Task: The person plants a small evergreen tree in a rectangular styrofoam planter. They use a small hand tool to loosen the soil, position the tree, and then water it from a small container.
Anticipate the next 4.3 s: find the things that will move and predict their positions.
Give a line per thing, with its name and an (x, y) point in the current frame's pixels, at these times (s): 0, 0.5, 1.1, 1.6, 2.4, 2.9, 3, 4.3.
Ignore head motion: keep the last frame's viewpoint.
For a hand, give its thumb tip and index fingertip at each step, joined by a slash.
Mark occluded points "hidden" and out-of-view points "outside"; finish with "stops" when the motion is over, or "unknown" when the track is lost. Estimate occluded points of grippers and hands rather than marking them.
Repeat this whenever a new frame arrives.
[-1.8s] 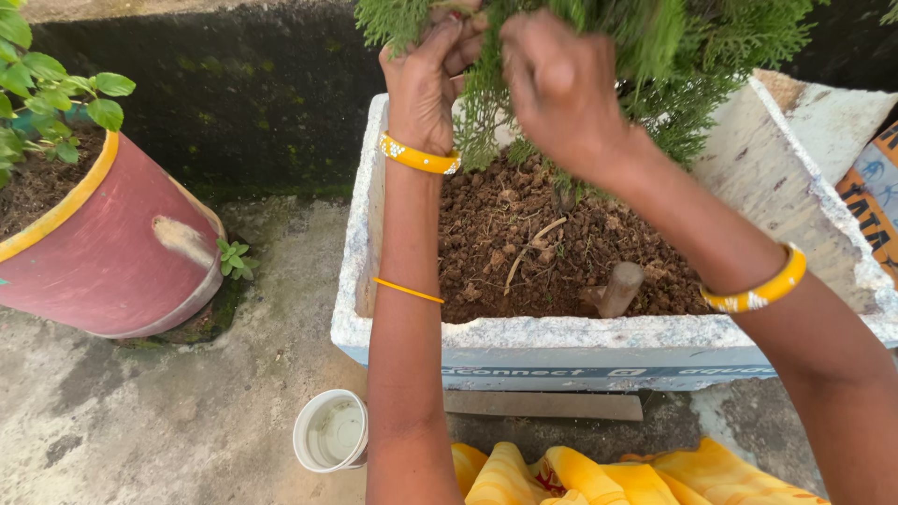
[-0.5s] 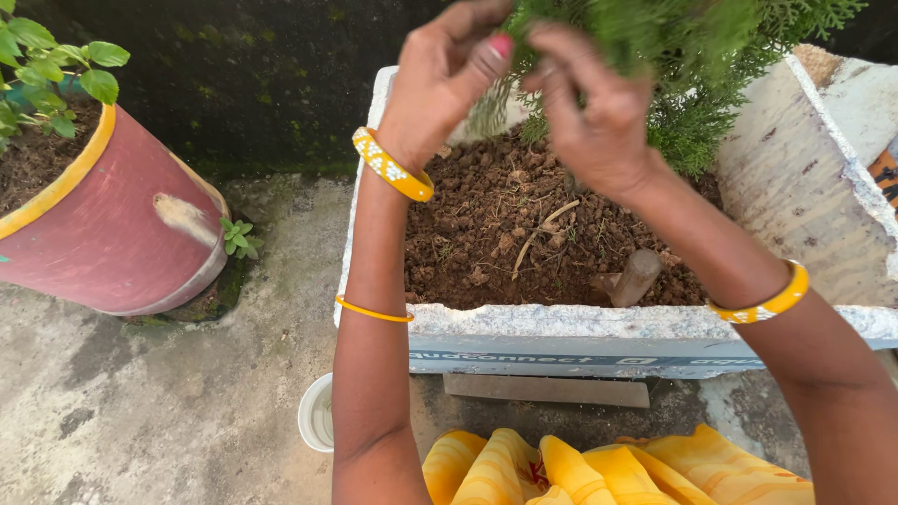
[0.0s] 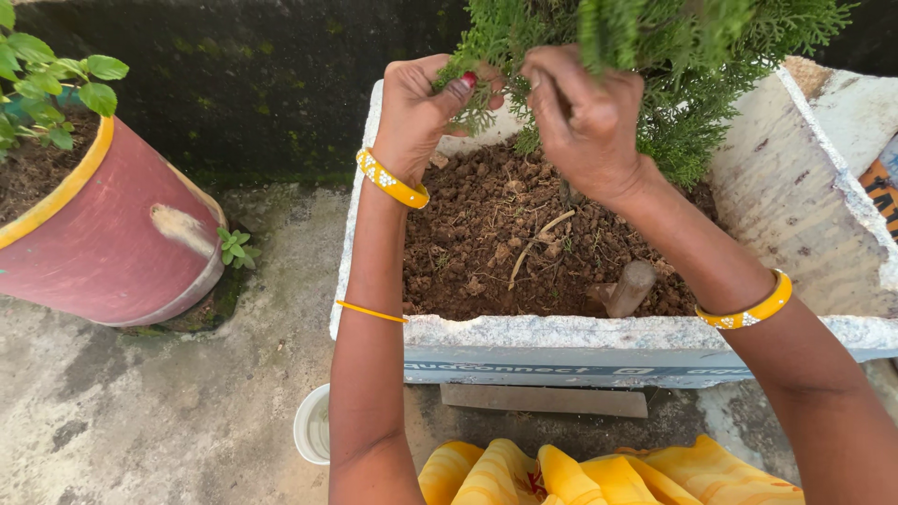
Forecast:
small evergreen tree: (638, 49) (621, 39) outside (592, 15) (590, 27) (607, 23) (616, 22) (607, 5)
left hand: (476, 78)/(494, 72) (476, 84)/(481, 94) (626, 67)/outside outside (495, 18)/(497, 30) (542, 30)/outside (532, 18)/outside outside
right hand: (533, 64)/(523, 66) (498, 129)/(496, 124) (596, 105)/(601, 84) outside (635, 47)/(619, 33) (621, 88)/(608, 47) (589, 85)/(585, 44) (602, 13)/outside

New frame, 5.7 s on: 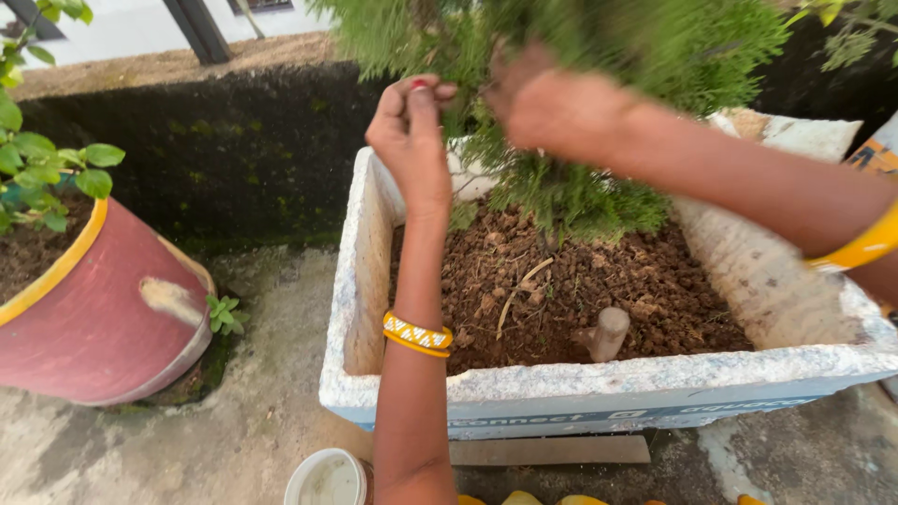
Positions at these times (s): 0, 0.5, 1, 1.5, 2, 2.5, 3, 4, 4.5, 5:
small evergreen tree: (561, 84) (549, 107) (557, 108) (554, 105) (566, 113) (566, 113) (567, 125) (582, 135) (597, 136) (601, 129)
left hand: (423, 83)/(438, 74) (497, 126)/(488, 86) (465, 117)/(463, 99) (484, 119)/(487, 84) (532, 65)/(478, 45) (490, 86)/(484, 69) (493, 116)/(479, 80) (454, 112)/(493, 117) (514, 200)/(534, 190) (535, 180)/(542, 154)
right hand: (563, 111)/(540, 97) (576, 86)/(549, 73) (591, 90)/(562, 65) (589, 87)/(590, 76) (576, 78)/(560, 53) (556, 79)/(570, 66) (616, 111)/(602, 102) (511, 212)/(540, 183) (567, 192)/(575, 188) (582, 211)/(591, 215)

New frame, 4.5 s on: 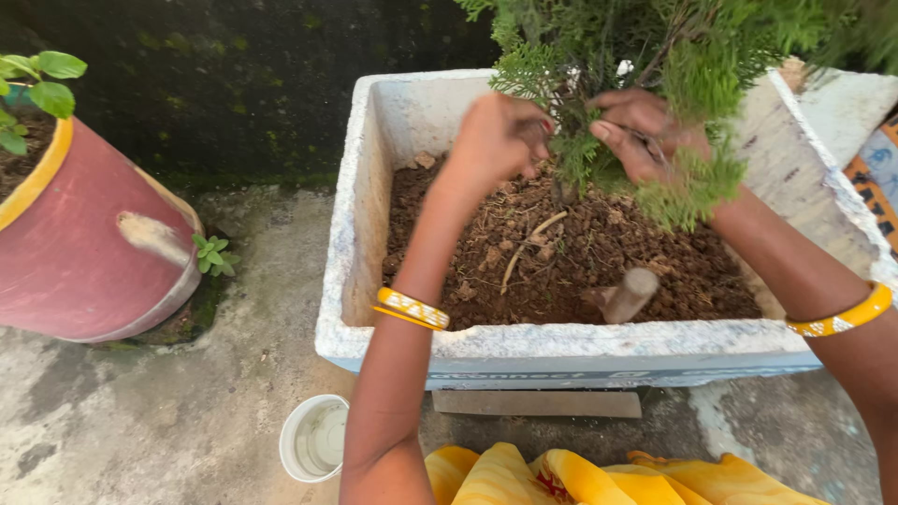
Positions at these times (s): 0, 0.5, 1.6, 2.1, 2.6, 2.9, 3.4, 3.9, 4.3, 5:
small evergreen tree: (638, 63) (639, 57) (594, 107) (579, 105) (558, 45) (552, 49) (559, 52) (547, 63) stops
left hand: (532, 138)/(555, 127) (555, 117)/(566, 85) (501, 190)/(497, 184) (634, 195)/(626, 194) (541, 127)/(548, 107) (543, 128)/(554, 108) (566, 117)/(560, 111) (573, 180)/(619, 149) (549, 193)/(557, 190) (565, 207)/(597, 193)
right hand: (596, 130)/(605, 126) (606, 155)/(614, 161) (595, 141)/(589, 133) (707, 110)/(701, 104) (647, 171)/(627, 172) (654, 173)/(641, 165) (599, 152)/(626, 158) (546, 238)/(574, 228) (644, 173)/(633, 169) (635, 164)/(626, 161)

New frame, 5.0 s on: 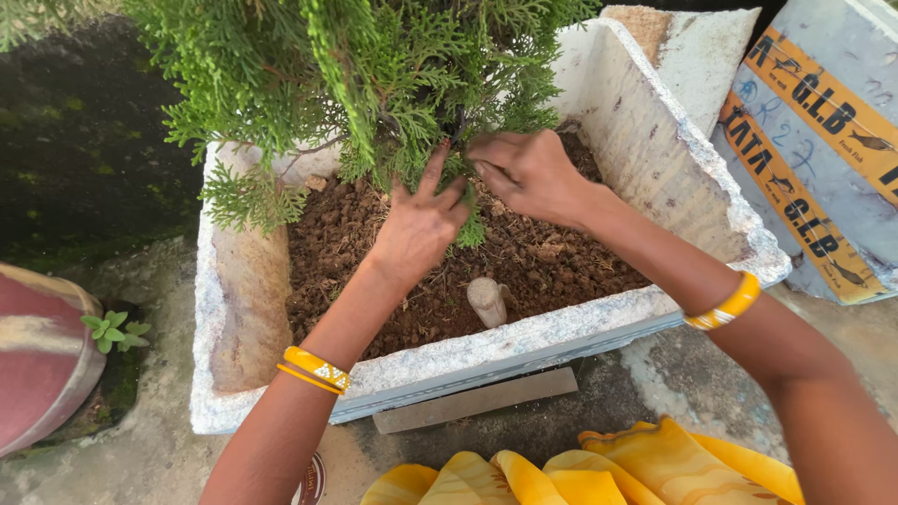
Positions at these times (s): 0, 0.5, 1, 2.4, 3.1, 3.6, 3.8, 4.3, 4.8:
small evergreen tree: (372, 77) (372, 79) (367, 81) (358, 106) (341, 88) (356, 76) (357, 78) (367, 77) (359, 84)
left hand: (442, 214)/(469, 194) (443, 211)/(470, 187) (460, 208)/(470, 201) (433, 205)/(454, 197) (477, 170)/(524, 125) (442, 181)/(459, 171) (452, 190)/(460, 175) (450, 197)/(461, 173) (453, 203)/(476, 180)
right hand: (491, 160)/(481, 159) (517, 158)/(499, 152) (517, 213)/(502, 218) (513, 200)/(524, 202) (516, 165)/(506, 129) (527, 126)/(519, 116) (500, 115)/(500, 105) (554, 107)/(554, 98) (475, 237)/(484, 228)

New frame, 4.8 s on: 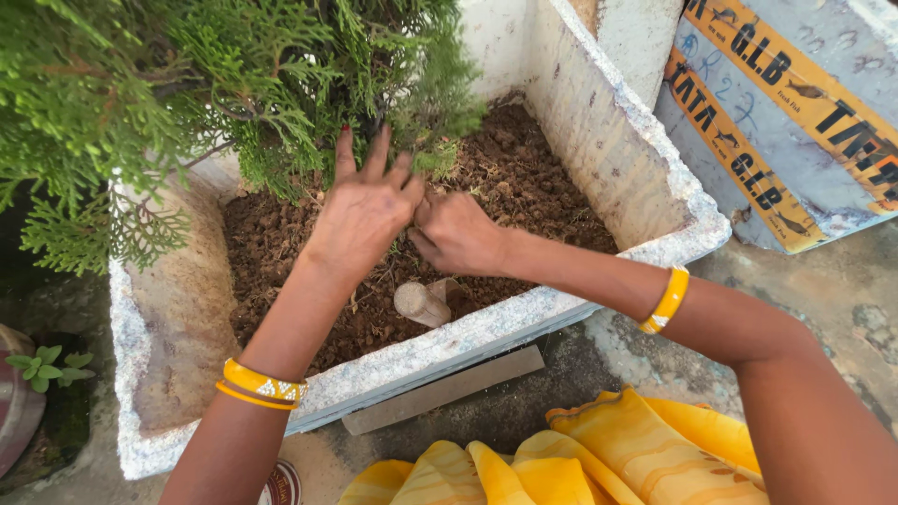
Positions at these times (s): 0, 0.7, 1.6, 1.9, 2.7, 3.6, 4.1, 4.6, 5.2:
small evergreen tree: (267, 84) (253, 76) (199, 4) outside (222, 31) (224, 27) (231, 39) (234, 45) (242, 52)
left hand: (390, 199)/(411, 172) (385, 202)/(407, 182) (328, 117)/(371, 49) (335, 125)/(355, 66) (405, 44)/outside (434, 113)/(454, 70) (462, 126)/(426, 25) (460, 136)/(458, 76) (363, 142)/(393, 77)
right hand: (420, 230)/(427, 221) (442, 133)/(438, 133) (380, 104)/(372, 60) (455, 72)/(443, 37) (425, 35)/(427, 40) outside (455, 17)/(454, 8) (410, 23)/(410, 17) (435, 47)/(420, 9)

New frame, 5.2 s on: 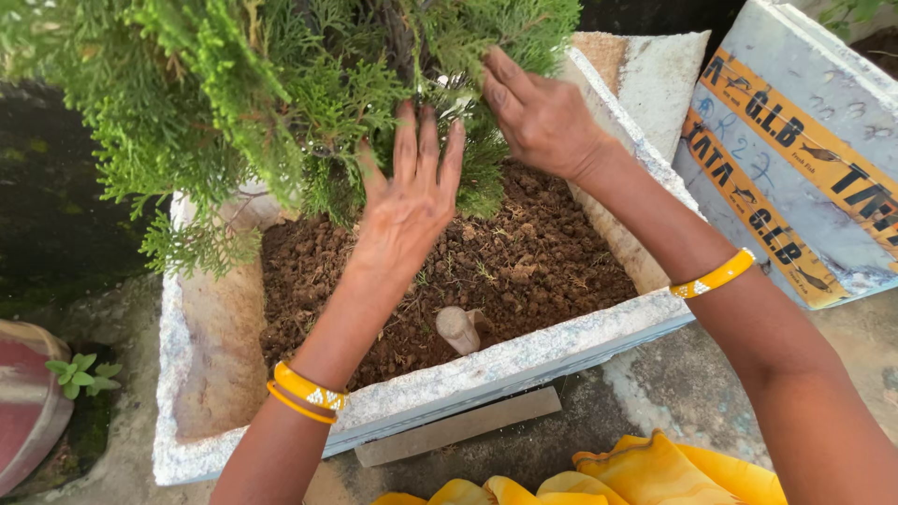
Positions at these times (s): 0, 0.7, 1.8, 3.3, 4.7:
small evergreen tree: (323, 91) (316, 75) (303, 101) (303, 106) (302, 51)
left hand: (417, 173)/(451, 119) (440, 174)/(442, 147) (398, 151)/(396, 88) (404, 152)/(405, 83) (319, 96)/outside
right hand: (489, 95)/(480, 62) (462, 124)/(445, 88) (437, 87)/(437, 56) (515, 104)/(506, 100) (400, 103)/(388, 73)

